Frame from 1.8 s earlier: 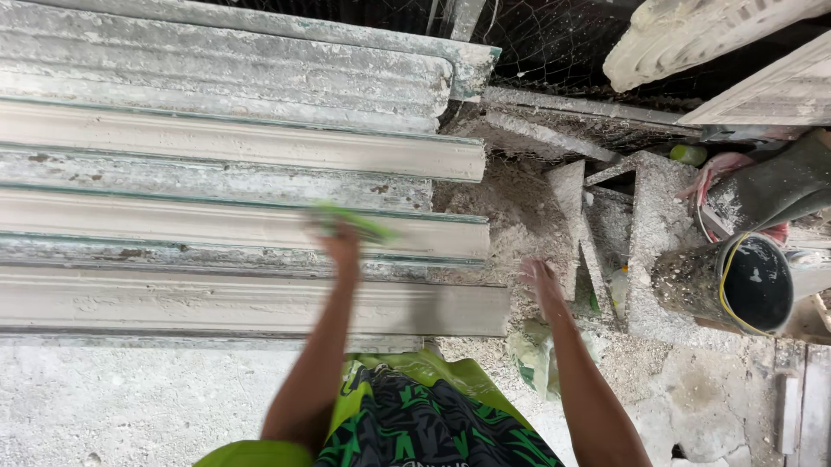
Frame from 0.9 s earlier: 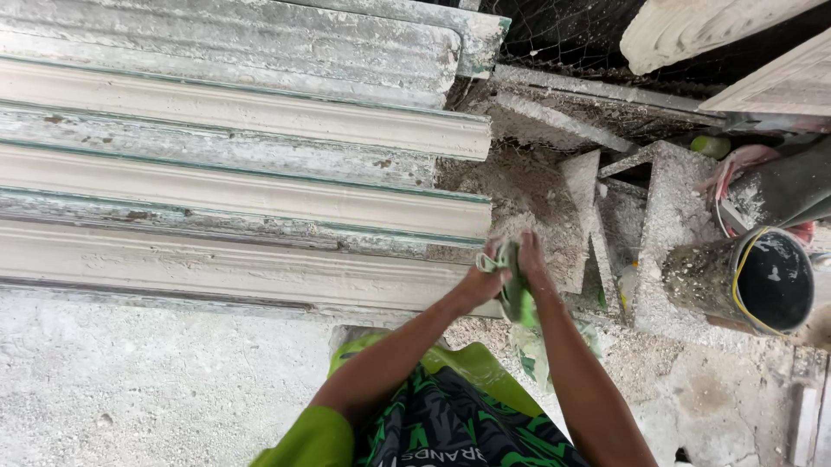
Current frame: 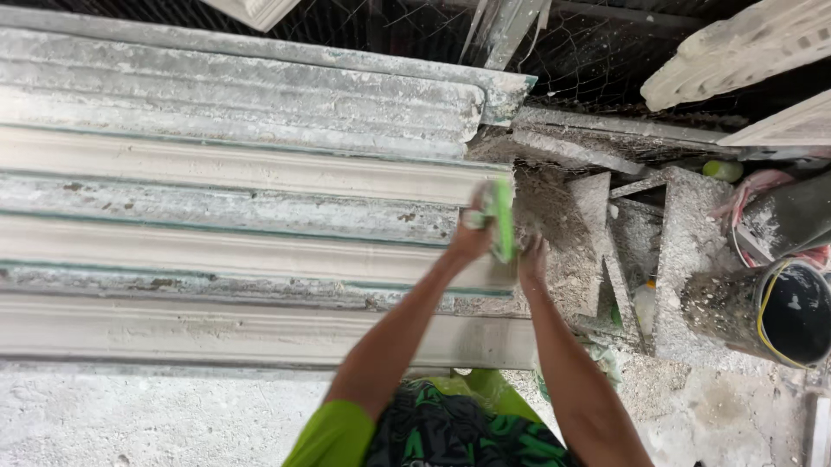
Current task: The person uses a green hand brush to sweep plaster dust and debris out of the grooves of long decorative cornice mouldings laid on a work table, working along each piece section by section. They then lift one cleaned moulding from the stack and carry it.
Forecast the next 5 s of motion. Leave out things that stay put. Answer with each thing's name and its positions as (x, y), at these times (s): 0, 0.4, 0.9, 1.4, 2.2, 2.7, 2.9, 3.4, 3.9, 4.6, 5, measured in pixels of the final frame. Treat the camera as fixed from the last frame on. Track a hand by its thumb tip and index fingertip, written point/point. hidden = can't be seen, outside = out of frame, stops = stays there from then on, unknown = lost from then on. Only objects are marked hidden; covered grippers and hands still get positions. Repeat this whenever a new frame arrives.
green hand brush with dustpan: (499, 221) (506, 193) (179, 179) (489, 259) (308, 382) (231, 430) outside outside outside outside outside
left hand: (494, 224)/(483, 182) (510, 185)/(480, 157) (183, 184)/(130, 175) (476, 254)/(478, 223) (287, 395)/(289, 376) (214, 449)/(210, 428) outside outside outside outside outside
right hand: (535, 232)/(528, 232) (528, 252)/(524, 251) (527, 248)/(522, 247) (544, 214)/(539, 219) (339, 311)/(298, 335) (259, 359)/(232, 382) (185, 394)/(176, 403) (63, 380)/(54, 397) outside outside outside

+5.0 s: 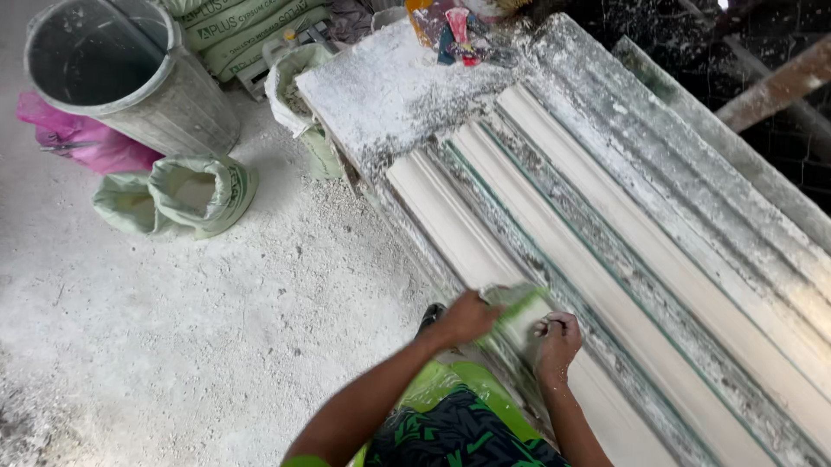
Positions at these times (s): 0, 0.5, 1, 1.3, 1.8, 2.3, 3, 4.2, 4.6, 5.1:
green hand brush with dustpan: (514, 311) (432, 160) (426, 115) (426, 111) (389, 89) (394, 153) (385, 147) (398, 168) (403, 173) (396, 165)
left hand: (502, 307)/(485, 319) (424, 154)/(418, 170) (423, 104)/(421, 112) (424, 95)/(415, 107) (389, 76)/(380, 92) (390, 141)/(388, 151) (392, 136)/(392, 141) (375, 72)/(373, 83) (377, 76)/(377, 87) (369, 89)/(365, 92)
right hand: (550, 321)/(547, 318) (528, 262)/(521, 258) (499, 231)/(491, 225) (490, 226)/(482, 219) (476, 210)/(468, 203) (464, 202)/(457, 195) (406, 132)/(424, 131) (414, 159)/(419, 176) (419, 166)/(423, 182) (411, 159)/(417, 176)

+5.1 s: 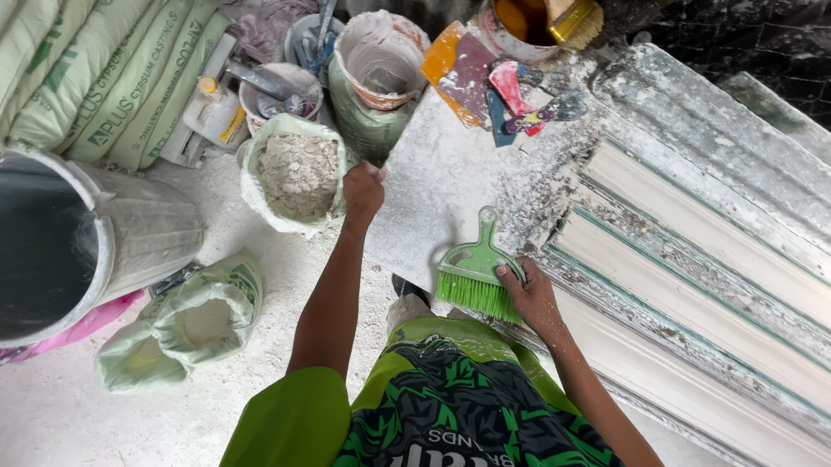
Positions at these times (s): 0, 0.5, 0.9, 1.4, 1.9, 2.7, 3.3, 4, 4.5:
green hand brush with dustpan: (479, 274) (492, 277) (558, 247) (495, 192) (547, 129) (580, 199) (511, 234) (477, 194) (712, 234)
left hand: (384, 168)/(378, 171) (457, 217)/(462, 198) (559, 240)/(552, 237) (503, 186)/(495, 188) (564, 144)/(564, 135) (580, 201)/(568, 195) (500, 229)/(492, 219) (474, 196)/(468, 187) (706, 250)/(686, 242)
right hand: (500, 269)/(506, 276) (519, 273)/(514, 277) (624, 287)/(623, 273) (624, 305)/(629, 295) (586, 252)/(605, 234) (629, 302)/(618, 289) (657, 252)/(660, 254) (558, 251)/(563, 259) (762, 261)/(770, 243)

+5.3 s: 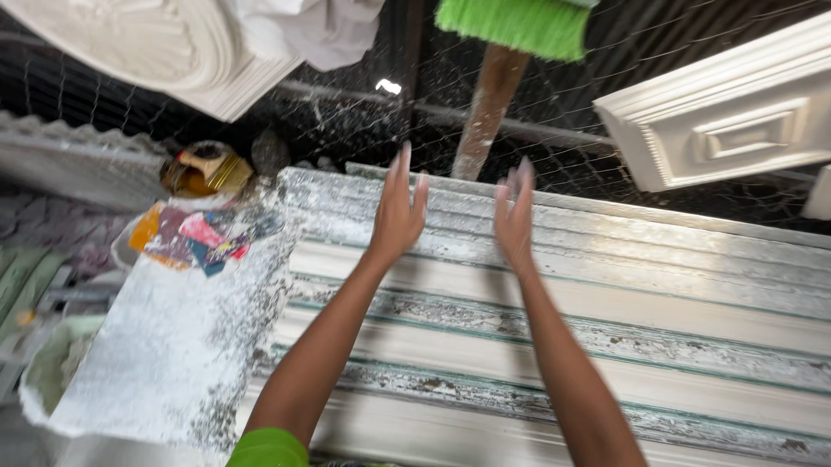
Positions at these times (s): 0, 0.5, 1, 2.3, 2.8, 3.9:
long cornice mould with plaster: (597, 305) (597, 305) (554, 294) (602, 309) (608, 309) (567, 335)
left hand: (424, 180)/(405, 148) (355, 339)/(341, 315) (311, 260)/(293, 256) (420, 302)/(424, 277) (455, 291)/(476, 278) (402, 318)/(419, 300)
right hand: (501, 186)/(526, 163) (460, 378)/(466, 359) (506, 314)/(492, 333) (524, 299)/(520, 318) (689, 347)/(690, 331) (734, 359)/(730, 358)

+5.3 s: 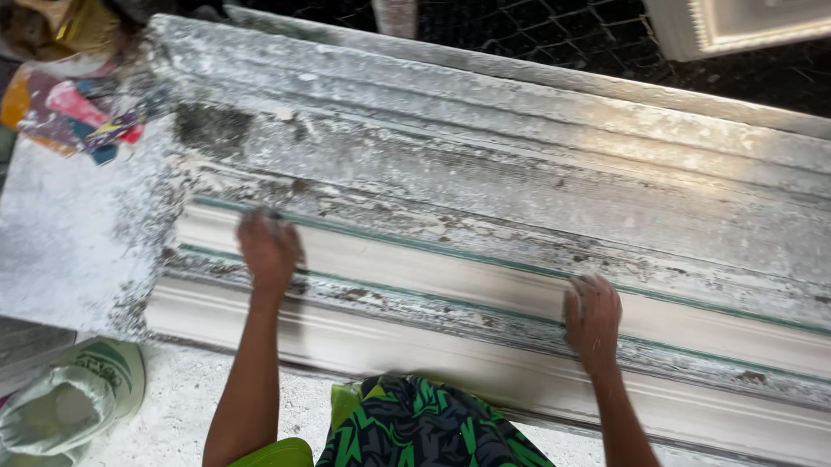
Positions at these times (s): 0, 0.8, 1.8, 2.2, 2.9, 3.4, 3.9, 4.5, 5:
long cornice mould with plaster: (493, 285) (486, 290) (519, 306) (610, 322) (647, 337) (606, 343) (593, 288) (585, 280) (505, 292)
left hand: (286, 223)/(263, 204) (212, 213)/(211, 231) (433, 311)/(452, 279) (421, 287)/(454, 276) (410, 286)/(436, 272) (354, 289)/(380, 269) (404, 242)/(416, 221) (421, 235)/(420, 216) (354, 286)/(348, 267)
right hand: (572, 293)/(576, 284) (523, 301)/(544, 313) (525, 294)/(517, 302) (707, 376)/(729, 363) (788, 364)/(795, 348) (747, 368)/(747, 357) (739, 298)/(731, 286) (718, 286)/(714, 270) (585, 343)/(594, 346)

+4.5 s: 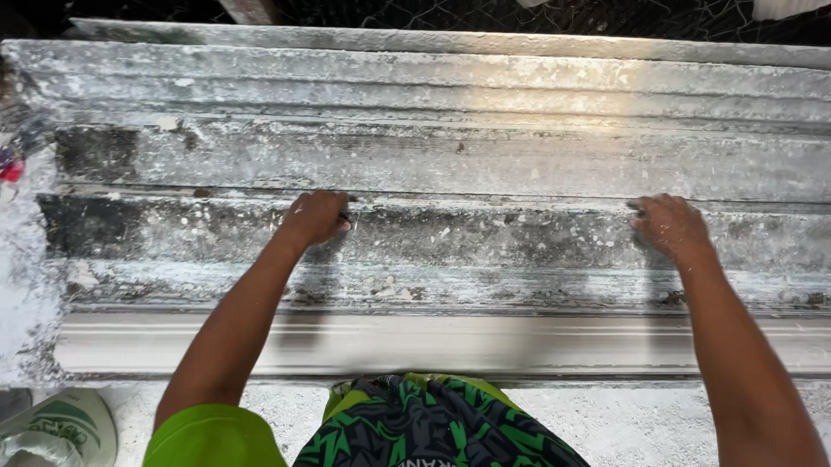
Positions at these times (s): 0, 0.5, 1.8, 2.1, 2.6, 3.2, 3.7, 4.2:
long cornice mould with plaster: (491, 233) (403, 256) stops
long cornice mould with plaster: (480, 342) (429, 324) (458, 326) (464, 325) (445, 312) (519, 305) (553, 311) (530, 347)
left hand: (345, 224)/(342, 206) (280, 285)/(270, 268) (108, 318)/(112, 340) (122, 314)/(117, 342) (225, 314)/(206, 285) (351, 321)/(376, 303) (335, 319)/(347, 310) (290, 364)/(303, 345)
right hand: (634, 220)/(630, 206) (522, 299)/(534, 300) (447, 354)/(460, 352) (454, 347)/(447, 356) (448, 328)/(460, 344) (636, 376)/(641, 366) (830, 343)/outside (821, 379)/(815, 356)

